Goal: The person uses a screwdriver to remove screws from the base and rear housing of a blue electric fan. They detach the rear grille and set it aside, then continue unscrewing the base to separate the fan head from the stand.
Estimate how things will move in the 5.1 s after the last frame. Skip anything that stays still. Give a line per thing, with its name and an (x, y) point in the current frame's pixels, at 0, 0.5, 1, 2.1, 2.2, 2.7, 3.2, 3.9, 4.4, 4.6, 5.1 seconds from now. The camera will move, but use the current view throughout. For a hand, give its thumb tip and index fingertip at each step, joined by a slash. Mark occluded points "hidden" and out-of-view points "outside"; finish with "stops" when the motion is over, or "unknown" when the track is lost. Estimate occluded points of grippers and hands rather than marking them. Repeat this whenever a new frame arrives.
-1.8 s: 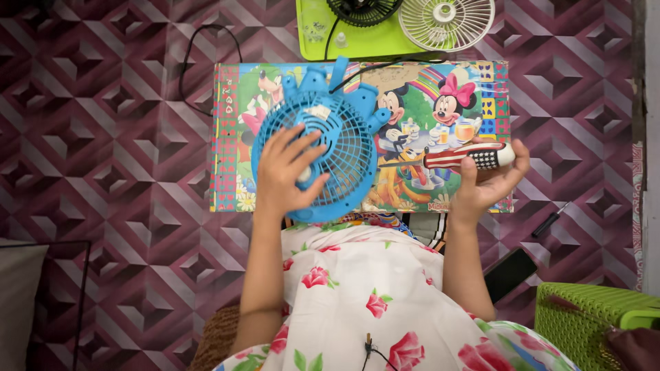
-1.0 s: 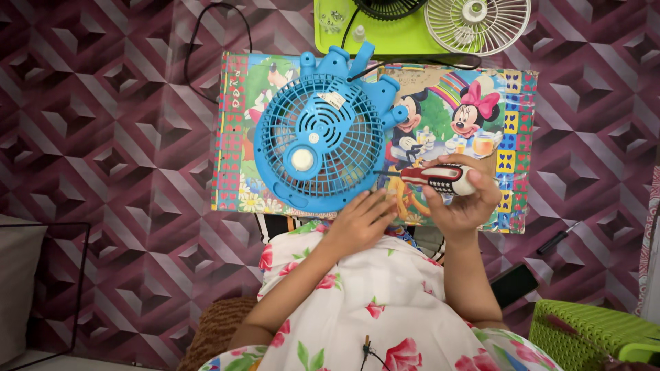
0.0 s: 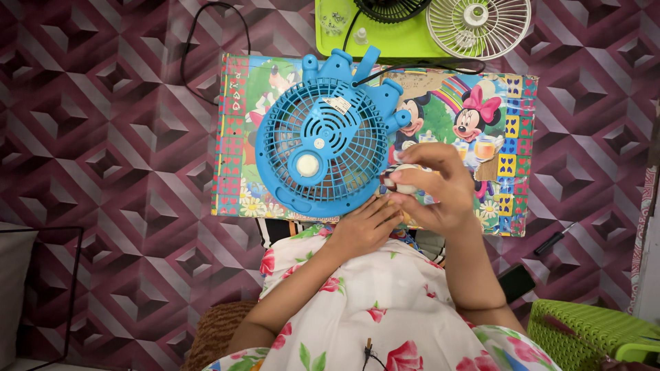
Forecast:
flag-patterned screwdriver: (400, 179) (399, 175) (402, 167) (406, 172) (404, 169) (405, 171) (406, 173) (399, 173) (387, 178) (386, 181) (386, 167)
left hand: (388, 227)/(399, 214) (336, 206)/(328, 199) (344, 200)/(281, 176) (340, 197)/(282, 176) stops
right hand: (390, 192)/(399, 171) (404, 185)/(404, 164) (405, 178)/(412, 158) (411, 181)/(421, 155) (417, 181)/(418, 159) (395, 181)/(419, 163) (402, 183)/(422, 163) (396, 183)/(410, 156) (378, 192)/(393, 161) (397, 200)/(386, 162) (380, 181)/(390, 141)

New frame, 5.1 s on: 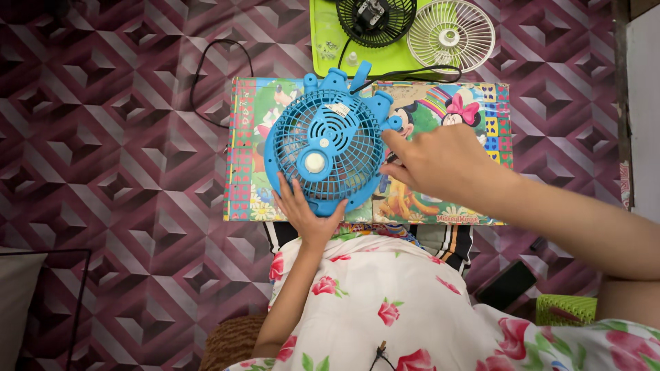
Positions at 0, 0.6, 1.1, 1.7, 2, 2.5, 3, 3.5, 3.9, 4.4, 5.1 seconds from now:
blue electric fan: (326, 141) (325, 140) (324, 140) (325, 143) (325, 145) (325, 144) (325, 144) (330, 148) (334, 158) stops
flag-patterned screwdriver: (390, 161) (392, 159) (391, 161) (391, 154) (427, 148) (468, 183) (479, 193) (475, 196) (470, 191) (472, 178) (435, 164)
right hand: (386, 173)/(392, 138) (393, 174)/(385, 142) (401, 176)/(379, 145) (383, 172)/(393, 139) (439, 153)/(445, 122) (501, 173)/(477, 172) (501, 183)/(478, 177) (500, 188)/(477, 181) (505, 180)/(481, 173) (513, 176)/(504, 165) (444, 164)/(451, 146)

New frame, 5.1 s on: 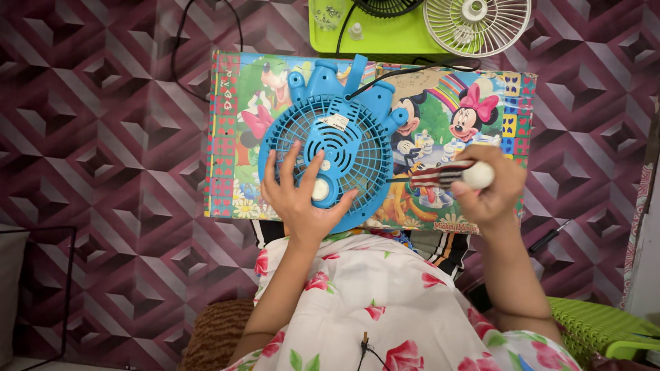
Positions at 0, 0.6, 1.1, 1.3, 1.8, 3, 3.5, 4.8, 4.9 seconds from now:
flag-patterned screwdriver: (441, 176) (412, 189) (397, 174) (397, 173) (395, 170) (391, 177) (398, 173) (403, 171) (400, 188)
right hand: (451, 179)/(463, 156) (400, 198)/(402, 157) (380, 190)/(412, 146) (389, 192)/(395, 170) (391, 189)/(396, 153) (409, 214)/(371, 172) (397, 188)/(401, 157) (397, 184)/(407, 145) (409, 195)/(395, 166)

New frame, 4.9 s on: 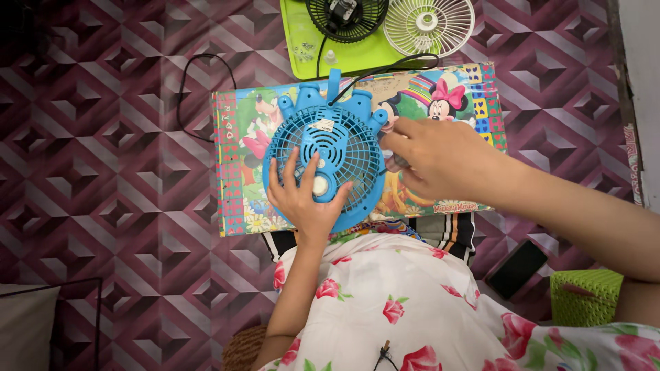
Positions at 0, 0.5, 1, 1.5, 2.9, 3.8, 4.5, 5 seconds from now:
flag-patterned screwdriver: (394, 164) (407, 151) (467, 153) (467, 178) (391, 169) (387, 165) (379, 175) (385, 171)
left hand: (350, 182)/(317, 156) (351, 183)/(317, 156) (349, 181)/(320, 157) (345, 179)/(319, 153) (332, 180)/(320, 160) (329, 177)/(316, 158) (326, 169)/(314, 151) (325, 167)/(313, 149)
right hand: (403, 168)/(386, 145) (407, 164)/(408, 140) (492, 137)/(497, 126) (480, 167)/(500, 170) (394, 182)/(400, 176) (383, 185)/(387, 159) (378, 183)/(372, 160) (383, 184)/(377, 159)

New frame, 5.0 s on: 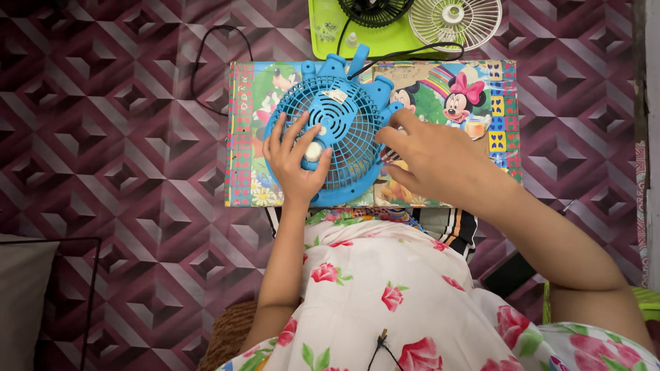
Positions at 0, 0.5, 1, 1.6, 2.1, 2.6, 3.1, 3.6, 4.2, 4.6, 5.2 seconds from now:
flag-patterned screwdriver: (389, 155) (389, 145) (390, 151) (383, 147) (395, 132) (406, 146) (403, 141) (398, 143) (412, 148) (404, 140) (407, 144)
left hand: (329, 149)/(319, 129) (327, 150)/(319, 129) (328, 150)/(318, 129) (368, 169)/(325, 126) (398, 153)/(366, 88) (399, 164)/(387, 95) (397, 163)/(392, 101) (395, 163)/(385, 101) (383, 166)/(383, 113) stops
right hand: (385, 168)/(382, 142) (383, 157)/(384, 129) (391, 162)/(393, 136) (378, 159)/(371, 128) (389, 133)/(391, 99) (419, 142)/(405, 133) (408, 140)/(400, 126) (404, 136)/(397, 124) (391, 160)/(416, 129) (392, 149)/(401, 119) (406, 150)/(411, 134)

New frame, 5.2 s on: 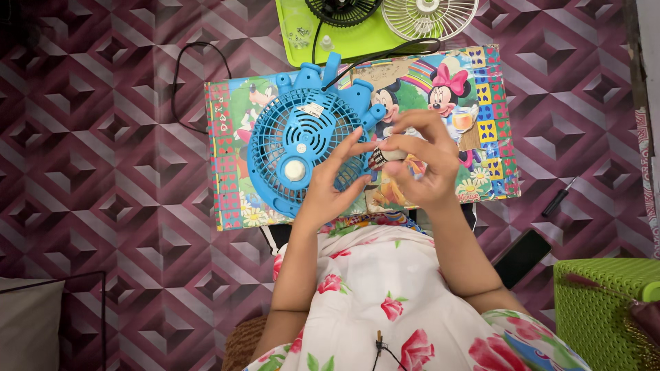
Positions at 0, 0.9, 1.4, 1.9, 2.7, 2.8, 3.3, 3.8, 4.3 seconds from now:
blue electric fan: (309, 145) (311, 146) (310, 149) (310, 149) (317, 153) stops
flag-patterned screwdriver: (384, 157) (380, 147) (459, 134) (484, 136) (434, 152) (428, 156) (396, 163) (387, 144) (395, 142)
left hand: (369, 180)/(358, 127) (369, 180)/(363, 135) (363, 180)/(361, 146) (309, 199)/(276, 181) (337, 198)/(273, 168) (336, 198)/(272, 169) (334, 201)/(274, 175) stops
right hand: (383, 162)/(386, 146) (370, 160)/(377, 126) (461, 136)/(509, 107) (500, 126)/(543, 105) (435, 158)/(476, 131) (428, 164)/(467, 137) (385, 177)/(400, 161) (378, 165)/(392, 137) (397, 150)/(406, 137)

